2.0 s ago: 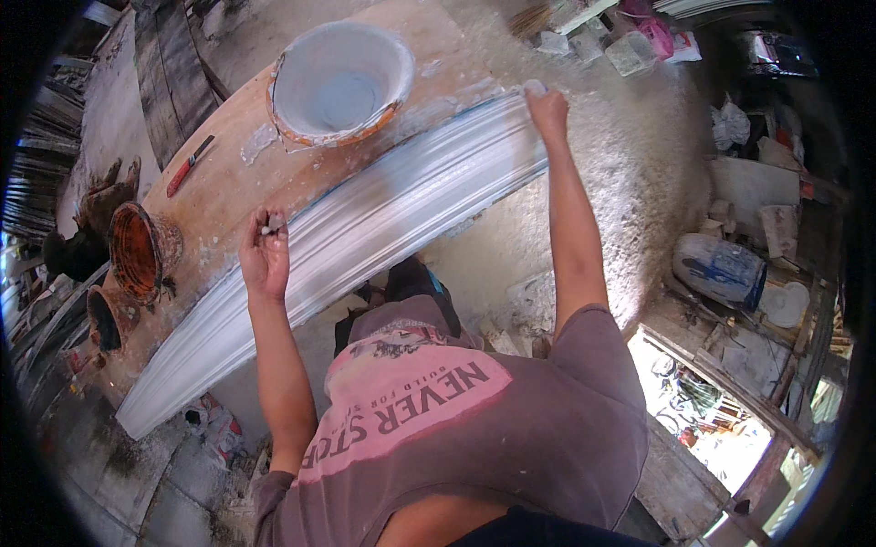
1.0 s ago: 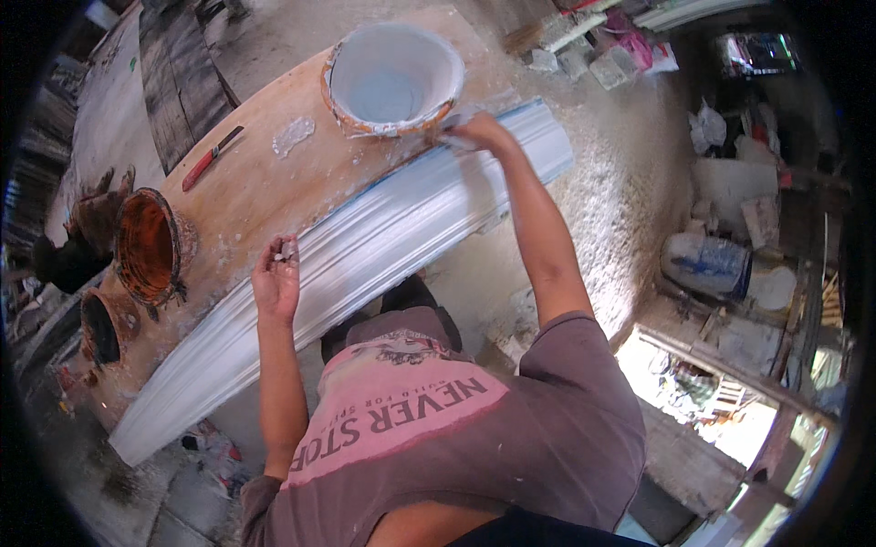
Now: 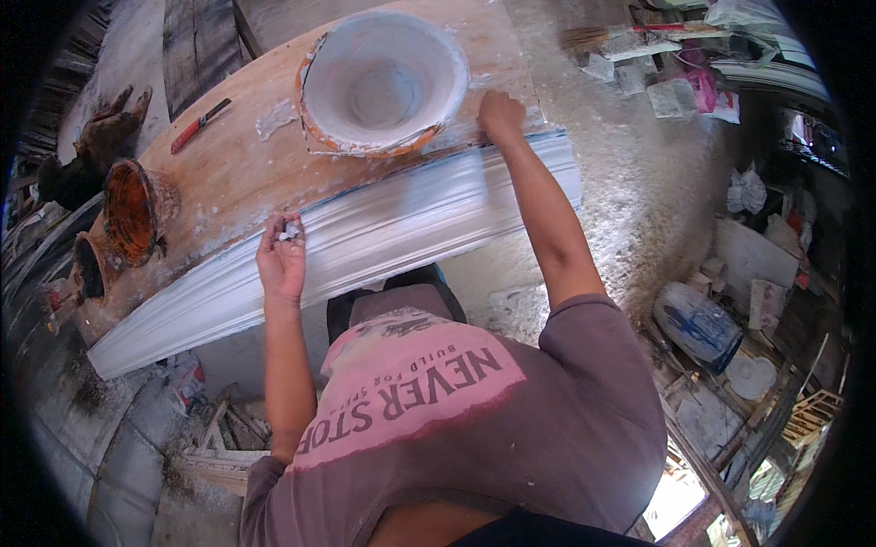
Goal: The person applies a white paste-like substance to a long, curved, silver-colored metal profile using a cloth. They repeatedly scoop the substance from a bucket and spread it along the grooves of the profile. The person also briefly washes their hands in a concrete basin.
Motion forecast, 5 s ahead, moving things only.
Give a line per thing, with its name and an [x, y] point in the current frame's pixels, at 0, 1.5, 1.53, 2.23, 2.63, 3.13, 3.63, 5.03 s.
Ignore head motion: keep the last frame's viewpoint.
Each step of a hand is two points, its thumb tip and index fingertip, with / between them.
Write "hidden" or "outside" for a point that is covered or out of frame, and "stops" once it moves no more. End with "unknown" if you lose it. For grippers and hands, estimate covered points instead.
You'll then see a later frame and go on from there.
small blue scraper: hidden [584, 128] [581, 125] [289, 206] [205, 253] [227, 263] [282, 199] [213, 254]
lump of white plaster scrapings: [287, 231] [258, 276] [254, 276] [182, 302] [175, 305] [170, 282] [123, 356] [127, 350]
left hand: [270, 225]/[278, 218] [246, 265]/[247, 262] [242, 266]/[244, 263] [174, 296]/[176, 291] [165, 302]/[170, 296] [158, 283]/[163, 272] [110, 356]/[109, 344] [120, 347]/[120, 342]
right hand: [475, 117]/[494, 103] [565, 130]/[583, 137] [562, 129]/[580, 136] [279, 218]/[299, 215] [200, 263]/[215, 254] [241, 269]/[230, 257] [290, 212]/[292, 206] [207, 260]/[223, 262]

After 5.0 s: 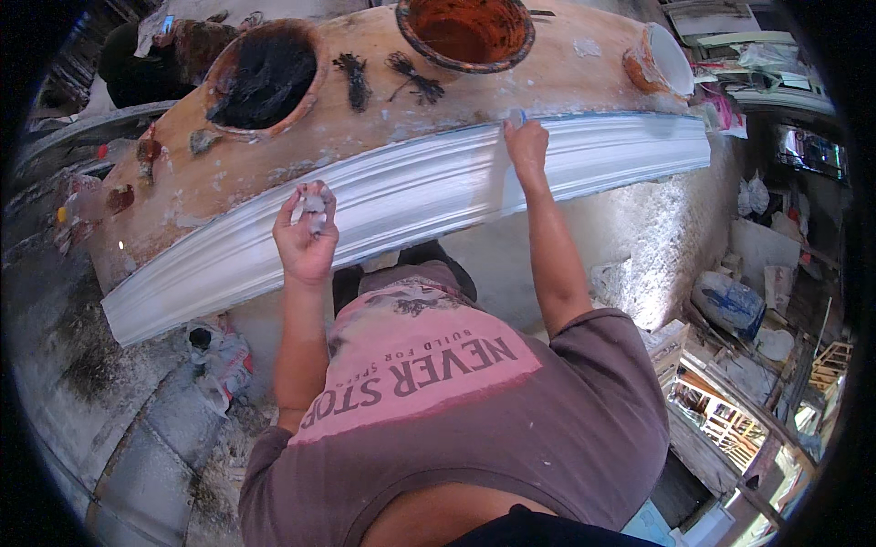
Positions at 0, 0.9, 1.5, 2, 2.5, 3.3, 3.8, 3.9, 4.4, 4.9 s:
small blue scraper: [516, 119] [227, 244] [309, 212] [310, 158] hidden hidden [121, 307] [115, 310] [119, 275] [171, 238]
lump of white plaster scrapings: [312, 208] [229, 223] [273, 206] [164, 266] [135, 325] [128, 336] [132, 304] [129, 306] [122, 363] [119, 358]
left hand: [295, 200]/[298, 190] [218, 217]/[236, 212] [271, 203]/[276, 194] [163, 267]/[165, 254] [126, 323]/[127, 311] [121, 339]/[121, 328] [123, 294]/[129, 287] [119, 301]/[123, 293] [116, 373]/[115, 365] [112, 355]/[110, 349]
right hand: [504, 123]/[521, 132] [241, 246]/[218, 233] [337, 207]/[309, 193] [314, 169]/[322, 164] [281, 159]/[297, 147] [221, 180]/[229, 172] [126, 305]/[118, 302] [125, 311]/[114, 315] [117, 269]/[116, 272] [171, 234]/[170, 240]

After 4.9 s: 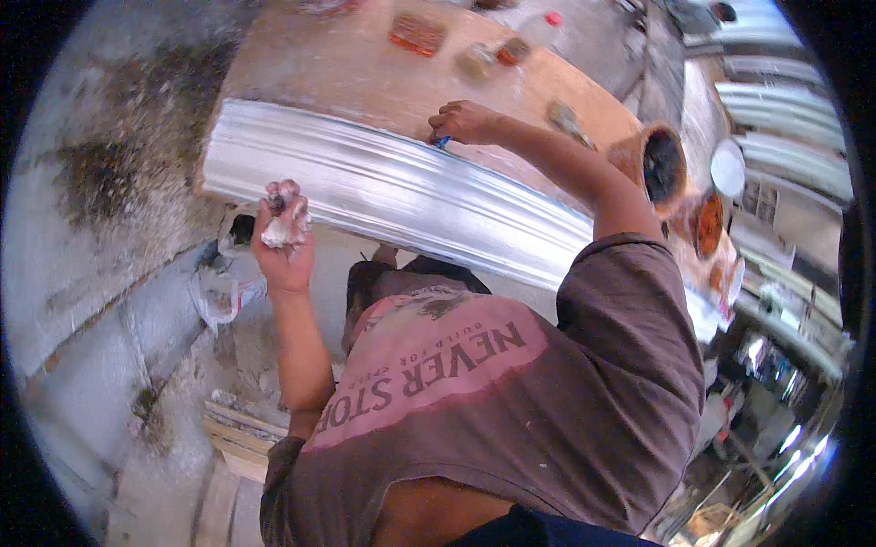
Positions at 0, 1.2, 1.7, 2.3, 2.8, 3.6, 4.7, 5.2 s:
small blue scraper: [442, 141] [629, 251] [604, 230] hidden hidden hidden [210, 184] [255, 193]
lump of white plaster scrapings: [285, 222] [559, 172] [396, 172] [203, 136] [216, 108] [155, 203] [190, 248] [278, 322]
left hand: [263, 204]/[273, 193] [554, 158]/[568, 156] [390, 152]/[396, 151] [190, 126]/[201, 118] [206, 98]/[225, 93] [128, 204]/[130, 201] [177, 248]/[177, 235] [261, 323]/[259, 313]
right hand: [449, 138]/[438, 140] [625, 251]/[628, 248] [598, 231]/[600, 238] [370, 128]/[373, 131] [220, 99]/[224, 93] [572, 198]/[574, 202] [217, 176]/[216, 170] [265, 187]/[260, 181]

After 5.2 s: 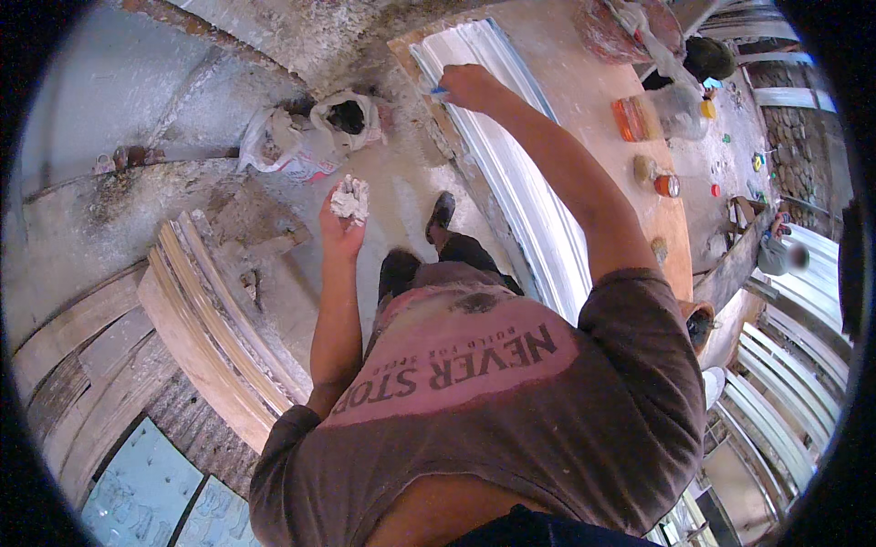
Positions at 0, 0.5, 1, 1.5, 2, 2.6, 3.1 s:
small blue scraper: [438, 92] [545, 278] [493, 269] hidden hidden [551, 316] [456, 348]
lump of white plaster scrapings: [349, 200] [408, 260] [474, 268] [280, 230] [331, 283] [390, 321] [448, 335]
left hand: [333, 186]/[342, 177] [398, 247]/[403, 246] [455, 247]/[472, 245] [258, 233]/[267, 220] [307, 281]/[313, 269] [376, 308]/[385, 307] [442, 313]/[459, 309]
right hand: [450, 96]/[451, 89] [548, 281]/[552, 273] [503, 280]/[499, 266] [411, 85]/[410, 82] [454, 152]/[455, 148] [549, 333]/[551, 331] [472, 354]/[455, 344]

